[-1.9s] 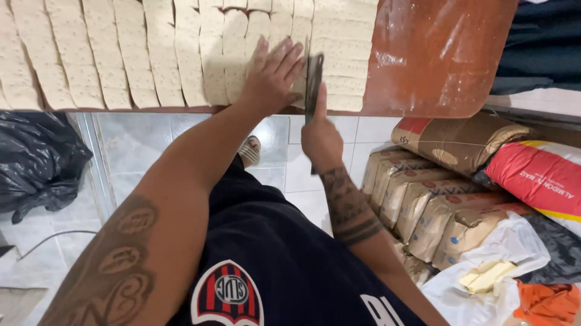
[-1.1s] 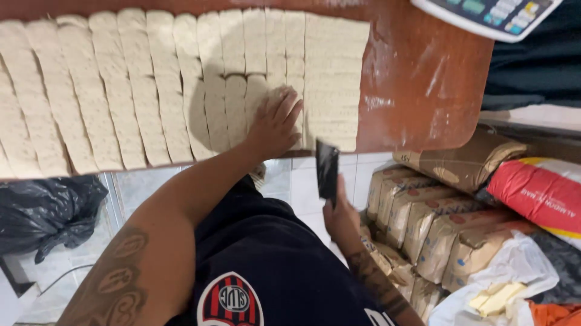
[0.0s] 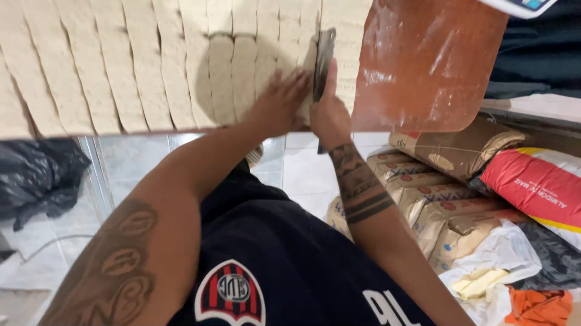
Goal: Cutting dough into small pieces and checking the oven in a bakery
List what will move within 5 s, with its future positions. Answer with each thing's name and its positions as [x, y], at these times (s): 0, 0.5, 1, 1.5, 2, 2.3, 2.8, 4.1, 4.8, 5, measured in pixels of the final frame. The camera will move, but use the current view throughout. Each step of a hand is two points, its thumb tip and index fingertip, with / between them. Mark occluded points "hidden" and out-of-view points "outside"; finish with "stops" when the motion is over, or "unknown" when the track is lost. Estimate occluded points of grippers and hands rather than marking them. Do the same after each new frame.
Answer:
steel cleaver: [322, 74] [328, 133] [358, 129] outside [355, 32] [346, 111] [350, 162] outside [374, 85] [372, 111]
left hand: [309, 121]/[310, 81] [314, 115]/[312, 78] [322, 80]/[332, 49] [337, 38]/outside [326, 98]/[333, 60] [325, 102]/[330, 60] [324, 116]/[329, 80] [353, 26]/outside [346, 108]/[351, 73] [343, 111]/[349, 71]
right hand: [319, 107]/[338, 64] [314, 143]/[328, 110] [343, 162]/[364, 132] [352, 10]/outside [341, 84]/[361, 39] [337, 137]/[355, 95] [328, 166]/[347, 130] [376, 72]/[361, 37] [353, 113]/[374, 70] [355, 129]/[368, 88]

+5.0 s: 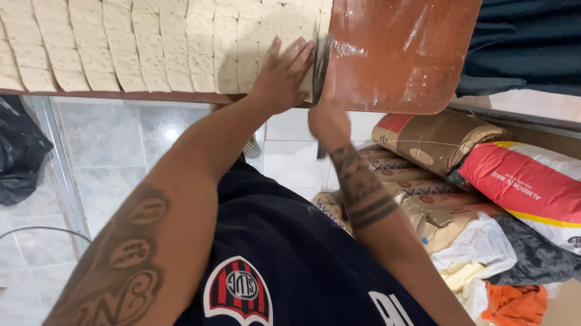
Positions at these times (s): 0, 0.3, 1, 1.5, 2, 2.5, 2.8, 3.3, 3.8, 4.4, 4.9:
steel cleaver: [320, 77] [327, 87] [349, 149] [424, 31] [475, 4] stops
long strip of trimmed dough: hidden hidden [328, 17] [328, 17] [327, 6] [332, 10] [335, 18] [377, 34] [353, 49] [327, 41] [361, 56]
short strip of trimmed dough: hidden hidden [320, 71] [320, 71] [320, 71] [320, 71] [320, 71] [320, 71] [320, 71] [320, 89] [322, 87]
left hand: [310, 94]/[315, 52] [308, 95]/[313, 57] [318, 93]/[319, 59] [228, 92]/[231, 65] [332, 87]/[323, 66] [347, 77]/[337, 55] [339, 19]/outside outside [325, 46]/[323, 30] [328, 105]/[330, 84] [332, 88]/[330, 78]
right hand: [320, 113]/[333, 69] [313, 111]/[336, 71] [338, 182]/[353, 154] [398, 83]/[405, 60] [336, 23]/outside outside [354, 14]/[350, 6] [396, 28]/[398, 19] [359, 39]/[361, 22] [335, 36]/[337, 22] [374, 41]/[365, 32]

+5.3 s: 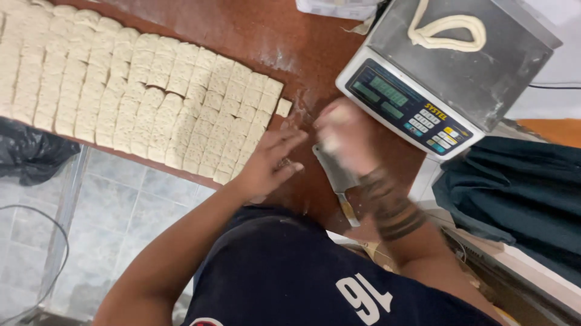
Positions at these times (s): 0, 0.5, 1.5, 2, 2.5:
long strip of trimmed dough: [332, 136] [458, 21] hidden hidden hidden
left hand: [301, 165]/[305, 137] [184, 223]/[181, 214] [95, 267]/[95, 254] outside outside
right hand: [322, 118]/[323, 108] [439, 4]/outside [211, 70]/[219, 75] [14, 3]/outside outside

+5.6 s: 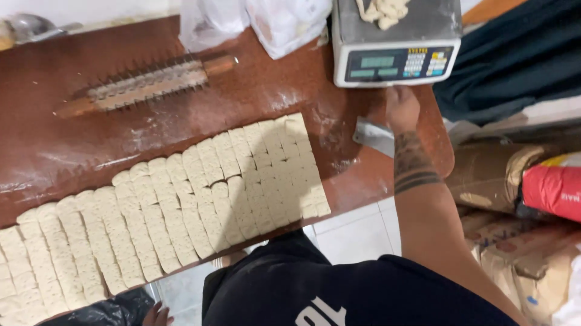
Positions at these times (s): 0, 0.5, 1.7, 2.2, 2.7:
steel cleaver: [377, 139] [398, 130] [249, 74] stops
left hand: [167, 305]/[162, 297] [172, 314]/[169, 305] outside outside outside
right hand: [392, 88]/[391, 90] [408, 155]/[421, 151] [284, 133]/[281, 121] [113, 165]/[116, 164] [89, 212]/[88, 202]

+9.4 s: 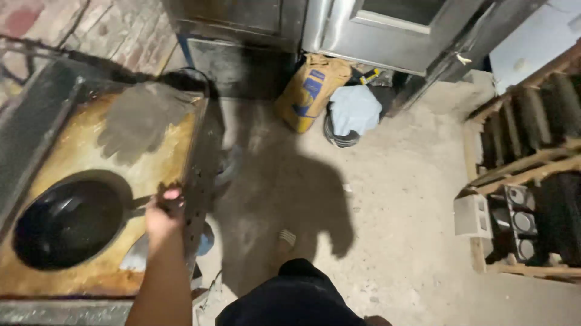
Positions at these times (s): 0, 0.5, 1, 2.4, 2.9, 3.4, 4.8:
black frying pan: [73, 222] [239, 115] [363, 35] outside outside outside hidden

